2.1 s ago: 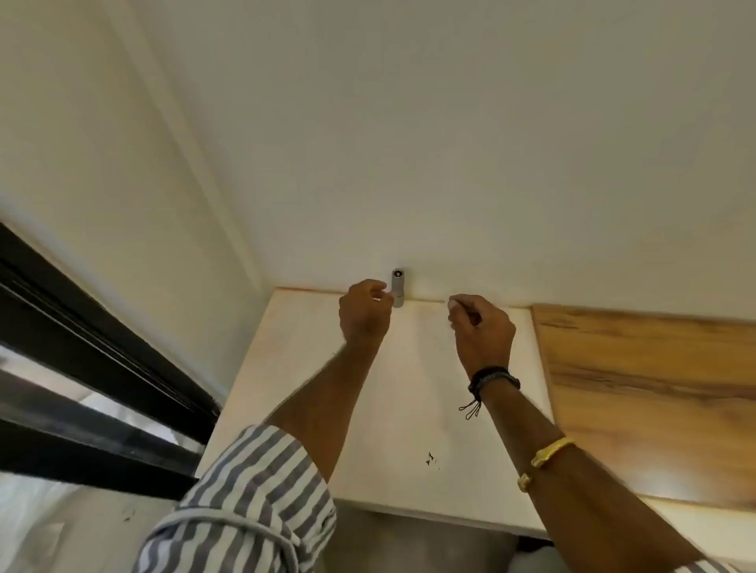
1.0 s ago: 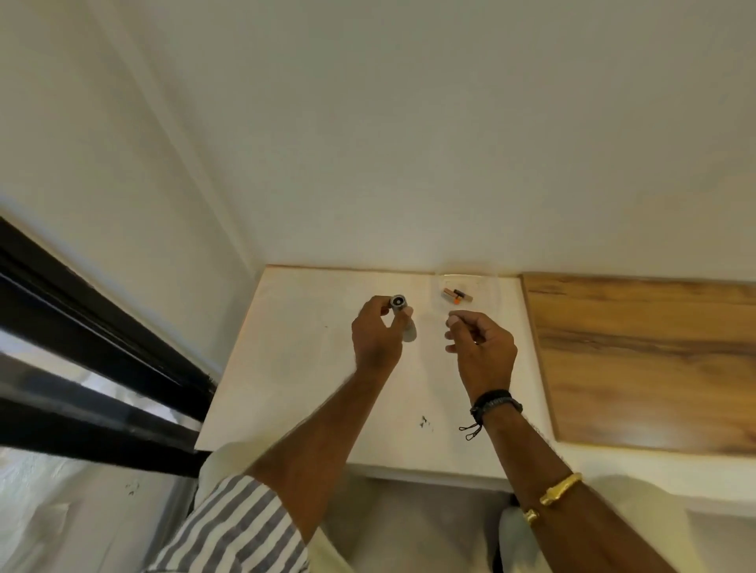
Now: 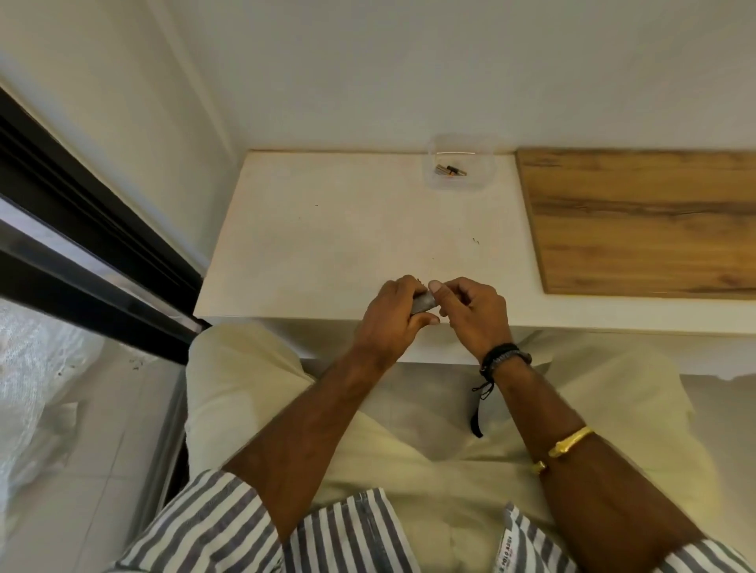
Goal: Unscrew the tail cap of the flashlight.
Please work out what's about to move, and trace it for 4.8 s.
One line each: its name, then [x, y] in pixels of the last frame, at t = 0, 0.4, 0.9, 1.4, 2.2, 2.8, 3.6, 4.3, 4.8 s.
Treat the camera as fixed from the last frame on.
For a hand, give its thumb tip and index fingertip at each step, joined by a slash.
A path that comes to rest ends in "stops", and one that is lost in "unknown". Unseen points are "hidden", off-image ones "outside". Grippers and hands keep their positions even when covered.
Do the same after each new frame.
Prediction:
left hand: [437, 312]/[419, 294] [437, 309]/[424, 296] [430, 308]/[422, 294] [428, 309]/[419, 293] [427, 309]/[417, 291] [425, 310]/[416, 292] [426, 311]/[418, 297] [426, 310]/[419, 295] [422, 305]/[420, 295]
right hand: [436, 281]/[435, 292] [443, 285]/[439, 293] [439, 288]/[439, 295] [437, 290]/[437, 293] [437, 304]/[430, 286] [437, 295]/[435, 276] [435, 296]/[432, 291] [434, 303]/[432, 291] [434, 292]/[432, 289]

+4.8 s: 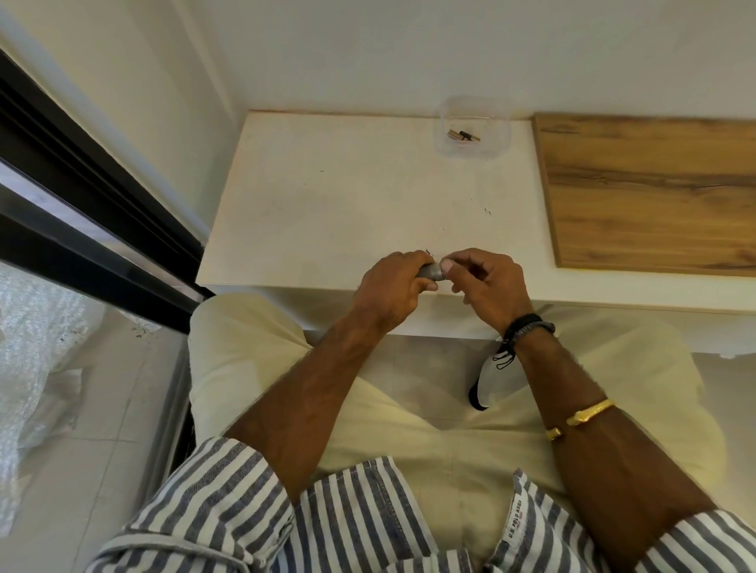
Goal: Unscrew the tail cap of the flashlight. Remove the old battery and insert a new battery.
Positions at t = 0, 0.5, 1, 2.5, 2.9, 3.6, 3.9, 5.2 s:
gray flashlight body: [428, 272] [419, 252] [411, 251] [406, 213] [398, 209] stops
gray flashlight tail cap: [445, 269] [469, 242] [480, 237] stops
black battery holder: hidden hidden hidden [461, 240] [462, 238] [450, 231] [436, 246] [431, 267]
copper-colored battery: hidden hidden hidden [463, 235] [463, 231] [452, 225] [437, 241] [440, 267]
left hand: [432, 276]/[431, 265] [425, 259]/[422, 248] [420, 258]/[417, 247] [409, 221]/[410, 209] [407, 215]/[402, 203] [415, 236]/[401, 215] [420, 248]/[417, 231] [429, 272]/[431, 252]
right hand: [446, 262]/[444, 259] [466, 251]/[471, 234] [476, 234]/[486, 231] [469, 240]/[469, 239] [471, 242]/[467, 239] [464, 236]/[457, 230] [458, 241]/[442, 242] [441, 268]/[441, 262]

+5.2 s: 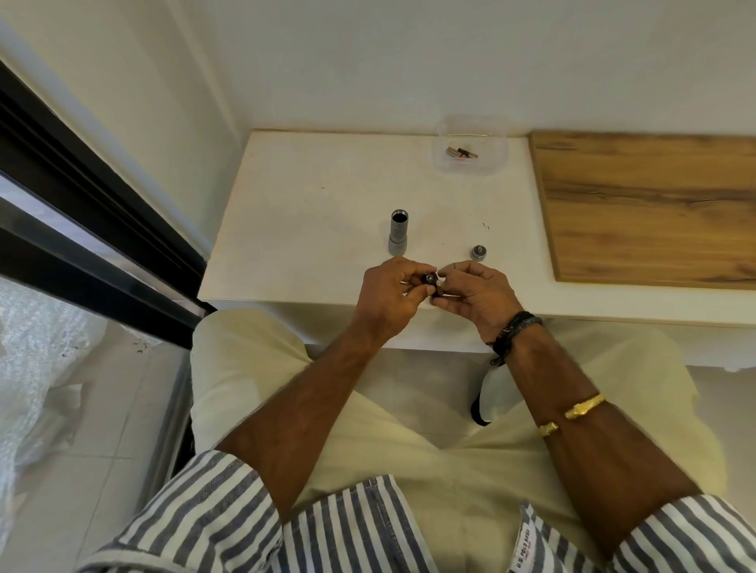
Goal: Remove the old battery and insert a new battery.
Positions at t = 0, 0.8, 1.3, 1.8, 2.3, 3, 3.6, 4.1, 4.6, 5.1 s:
black battery holder: [431, 282] [426, 272] [417, 275] [424, 275] [425, 278] [425, 280] [425, 279] [411, 274] [419, 277] [424, 276]
copper-colored battery: [439, 282] [473, 254] [492, 247] stops
copper-colored battery: hidden hidden hidden [425, 275] hidden hidden hidden [443, 264] [511, 245] [498, 249]
left hand: [429, 287]/[430, 267] [412, 268]/[419, 261] [412, 267]/[419, 254] [418, 273]/[426, 257] [421, 281]/[423, 261] [419, 284]/[422, 264] [425, 281]/[423, 263] [404, 276]/[407, 260] [413, 268]/[419, 258] [414, 269]/[425, 258]
right hand: [440, 283]/[441, 277] [486, 243]/[481, 247] [499, 254]/[500, 248] [490, 256]/[494, 250] [433, 275]/[432, 275] [429, 278]/[428, 276] [434, 275]/[432, 275] [454, 263]/[454, 256] [514, 252]/[522, 249] [500, 262]/[503, 256]

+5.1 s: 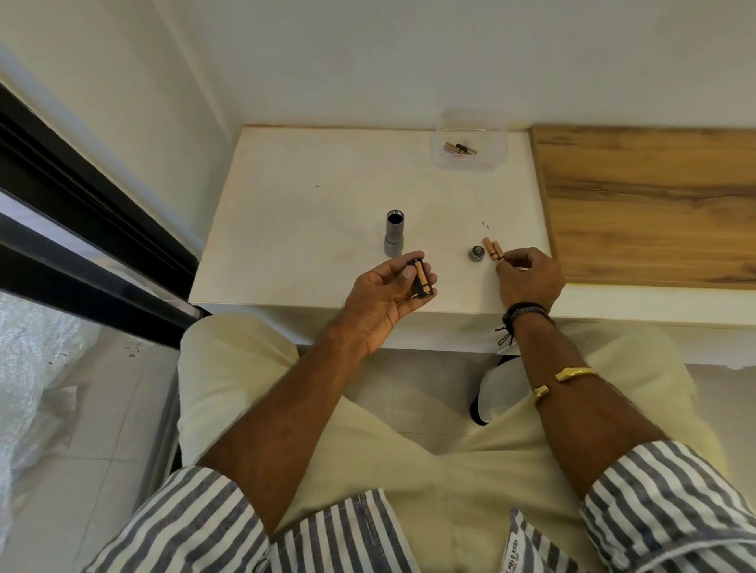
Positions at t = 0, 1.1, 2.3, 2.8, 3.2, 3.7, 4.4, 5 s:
black battery holder: [421, 279] [412, 286] [407, 277] [420, 270] [434, 264] [440, 254] stops
copper-colored battery: [422, 275] [418, 285] [462, 248] [505, 250] stops
black and copper battery: [467, 149] [467, 149] [467, 149] [467, 149] [467, 149] [467, 149] [464, 143] [471, 204]
left hand: [410, 272]/[422, 261] [409, 274]/[414, 270] [400, 271]/[406, 265] [410, 267]/[419, 258] [425, 261]/[434, 252] [431, 250]/[440, 242] [435, 254]/[445, 247] [433, 253]/[438, 243]
right hand: [499, 262]/[502, 256] [426, 296]/[422, 284] [468, 257]/[473, 250] [507, 255]/[512, 252] [506, 251]/[509, 249] [484, 175]/[481, 169] [476, 142]/[474, 134] [473, 218]/[469, 194]

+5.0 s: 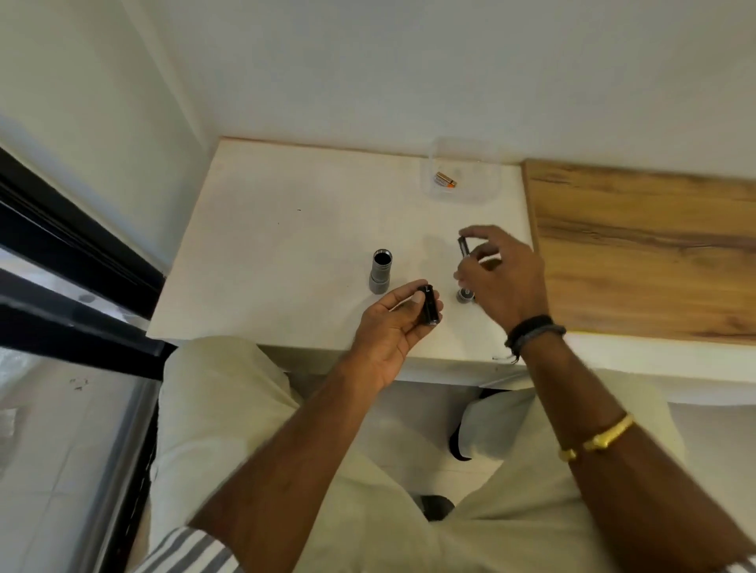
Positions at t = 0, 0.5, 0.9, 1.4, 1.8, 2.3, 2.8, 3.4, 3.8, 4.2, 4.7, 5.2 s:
black battery holder: [429, 304] [413, 315] [417, 325] [414, 321] [424, 314] [430, 305] [423, 306] [431, 302] [423, 306] [428, 322] stops
black and copper battery: [464, 248] [423, 321] [423, 325] [419, 318] [426, 316] [429, 309] hidden hidden hidden hidden hidden hidden
copper-colored battery: [446, 178] [446, 178] [446, 178] [446, 178] [446, 178] [446, 178] [443, 177] [454, 195] [442, 300] [440, 318] [429, 327] [431, 326]
left hand: [422, 297]/[427, 286] [406, 306]/[409, 294] [412, 317]/[415, 306] [407, 315]/[412, 302] [421, 308]/[423, 299] [425, 300]/[429, 289] [420, 300]/[425, 291] [428, 300]/[436, 290] [417, 305]/[424, 295] [423, 319]/[427, 307] stops
right hand: [466, 263]/[463, 238] [438, 330]/[432, 316] [436, 336]/[432, 326] [428, 335]/[421, 326] [457, 290]/[458, 277] [466, 179]/[463, 174] [454, 171]/[459, 167] [463, 201]/[458, 196] [454, 300]/[456, 289] [447, 307]/[455, 298] [430, 312]/[431, 307] [433, 316]/[432, 309]

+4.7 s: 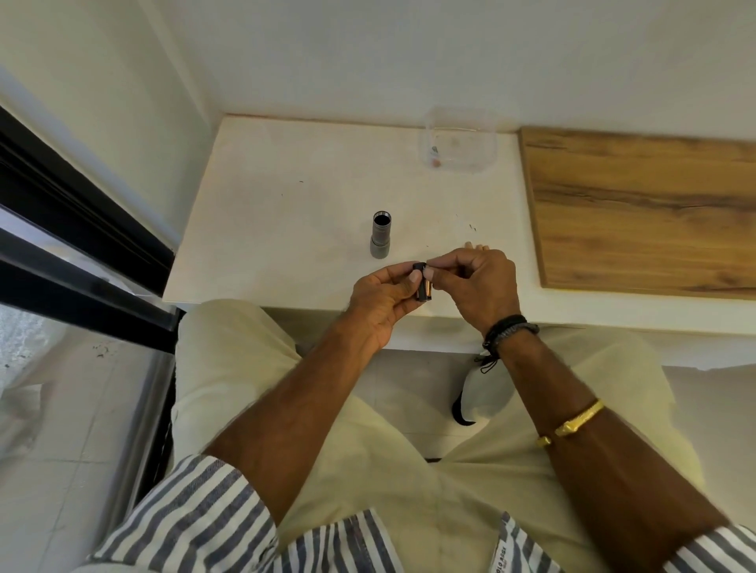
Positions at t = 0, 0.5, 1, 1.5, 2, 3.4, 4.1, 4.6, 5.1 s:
black battery holder: [421, 281] [423, 281] [422, 272] [423, 258] [420, 259] [413, 275] [420, 287] [405, 273] [417, 283]
copper-colored battery: [428, 284] [430, 284] [417, 265] [421, 263] hidden hidden hidden hidden hidden
silver and orange battery: [436, 156] [436, 156] [436, 156] [436, 156] [436, 155] [439, 265] [428, 284] [411, 272] [421, 280]
left hand: [419, 277]/[418, 268] [418, 278]/[421, 267] [420, 267]/[426, 264] [421, 255]/[426, 251] [413, 254]/[421, 253] [408, 273]/[415, 261] [416, 285]/[419, 277] [401, 271]/[402, 264] [409, 280]/[412, 275]
right hand: [428, 269]/[428, 264] [431, 273]/[430, 267] [444, 252]/[448, 244] [459, 160]/[462, 155] [434, 149]/[446, 143] [446, 276]/[445, 265] [431, 282]/[436, 272] [419, 289]/[416, 278] [413, 287]/[420, 265]

